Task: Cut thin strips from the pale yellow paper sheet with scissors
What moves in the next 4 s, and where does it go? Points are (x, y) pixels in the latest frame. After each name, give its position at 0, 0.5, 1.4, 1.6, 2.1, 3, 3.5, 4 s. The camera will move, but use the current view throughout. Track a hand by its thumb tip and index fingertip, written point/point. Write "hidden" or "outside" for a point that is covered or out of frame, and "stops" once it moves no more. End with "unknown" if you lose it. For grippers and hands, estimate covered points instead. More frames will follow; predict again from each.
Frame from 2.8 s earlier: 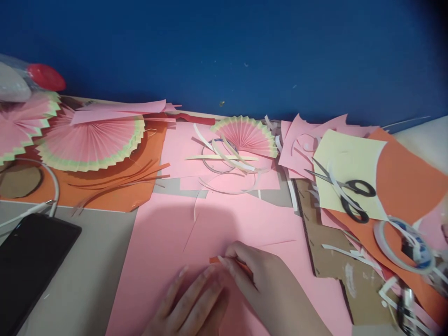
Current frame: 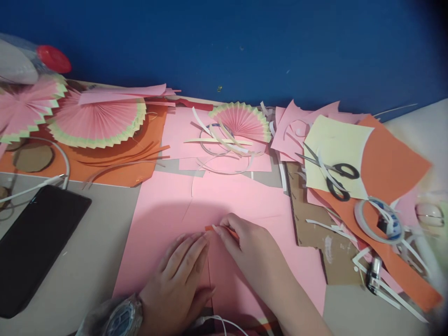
thin orange paper strip: (232, 231) (232, 232) (230, 230) (229, 230) (228, 229) (215, 227) (214, 224) (217, 228)
left hand: (210, 280)/(210, 245) (210, 281)/(211, 246) (213, 270)/(207, 228) (213, 269)/(208, 227) (207, 270)/(197, 225) (217, 266)/(212, 225) stops
right hand: (223, 227)/(224, 238) (223, 226)/(227, 238) (224, 227)/(227, 237) (224, 227)/(227, 235) (223, 223)/(225, 235) (225, 223)/(227, 231) (232, 231)/(228, 230) (231, 244)/(228, 237)

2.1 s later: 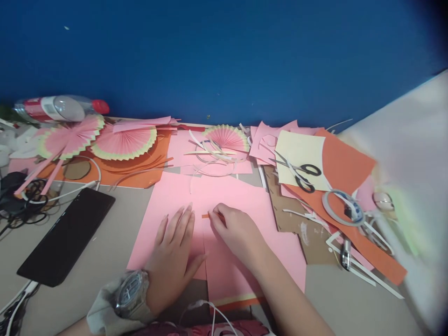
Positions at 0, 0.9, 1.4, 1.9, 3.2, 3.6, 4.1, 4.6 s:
thin orange paper strip: (220, 217) (210, 216) (209, 214) (212, 217) (220, 224) stops
left hand: (205, 251)/(196, 214) (212, 247)/(207, 213) (212, 247)/(207, 213) (212, 246)/(207, 214) (208, 260)/(199, 224) stops
right hand: (215, 212)/(218, 222) (217, 211)/(219, 219) (223, 218)/(221, 219) (223, 229)/(220, 224) (215, 220)/(221, 228) stops

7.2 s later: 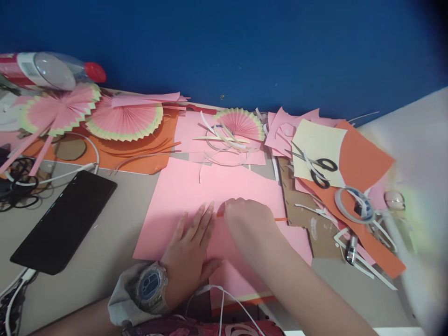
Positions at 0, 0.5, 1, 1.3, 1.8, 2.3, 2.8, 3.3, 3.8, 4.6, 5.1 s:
thin orange paper strip: (223, 215) (218, 213) (219, 214) (218, 214) (225, 215) (224, 214) (232, 215) (238, 213) (236, 212) (231, 213) (229, 214)
right hand: (233, 227)/(229, 222) (229, 210)/(228, 210) (230, 203)/(232, 205) (228, 202)/(231, 201) (234, 209)/(233, 215) (231, 211)/(232, 218) (229, 213)/(231, 220) (233, 212)/(233, 214) (238, 213)/(233, 214) stops

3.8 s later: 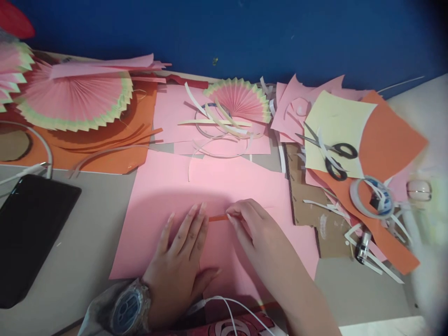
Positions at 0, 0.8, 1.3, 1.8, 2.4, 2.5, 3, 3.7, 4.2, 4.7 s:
thin orange paper strip: (233, 216) (227, 217) (224, 218) (221, 220) (223, 222) (224, 224) (237, 216) (256, 228) (269, 235) (239, 219)
left hand: (219, 265)/(208, 218) (219, 264)/(210, 217) (218, 260)/(214, 220) (222, 260)/(221, 218) (186, 261)/(189, 225) (204, 265)/(208, 225) (234, 261)/(231, 217) (231, 257)/(225, 216) (231, 256)/(228, 216) (233, 258)/(229, 215)
right hand: (235, 217)/(229, 219) (235, 218)/(227, 219) (237, 221)/(225, 220) (235, 219)/(223, 216) (235, 218)/(223, 217) (237, 218)/(226, 219) (247, 211)/(239, 213) (220, 209)/(225, 204) (217, 207)/(224, 196) (247, 199)/(250, 199)

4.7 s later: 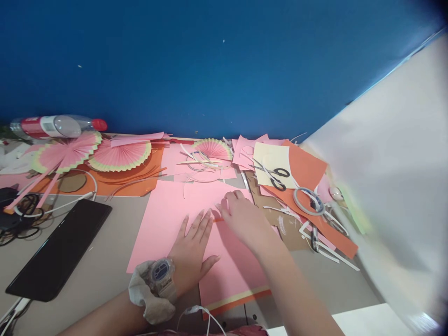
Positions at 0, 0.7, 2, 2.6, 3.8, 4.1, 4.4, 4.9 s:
right hand: (221, 203)/(224, 205) (227, 215)/(229, 223) (221, 217)/(225, 224) (221, 216)/(225, 223) (230, 215)/(233, 221) (229, 214)/(233, 221) (228, 214)/(232, 220) (235, 215)/(237, 218)

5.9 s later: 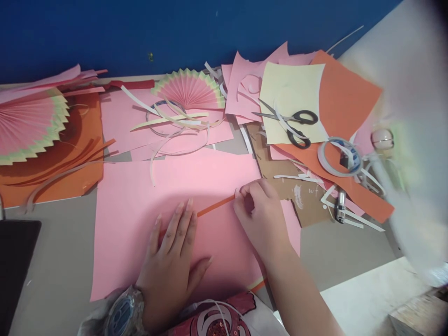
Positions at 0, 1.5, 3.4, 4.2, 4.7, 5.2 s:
thin orange paper strip: (216, 205) (219, 230) hidden hidden hidden hidden
thin pale yellow paper strip: (169, 119) (169, 119) (170, 123) (212, 206) (217, 191) (210, 185)
left hand: (209, 254)/(198, 213) (205, 253)/(196, 215) (171, 160)/(171, 165) (182, 263)/(194, 259) (189, 292)/(201, 316) (186, 255)/(200, 262)
right hand: (242, 196)/(243, 202) (234, 187)/(237, 185) unknown

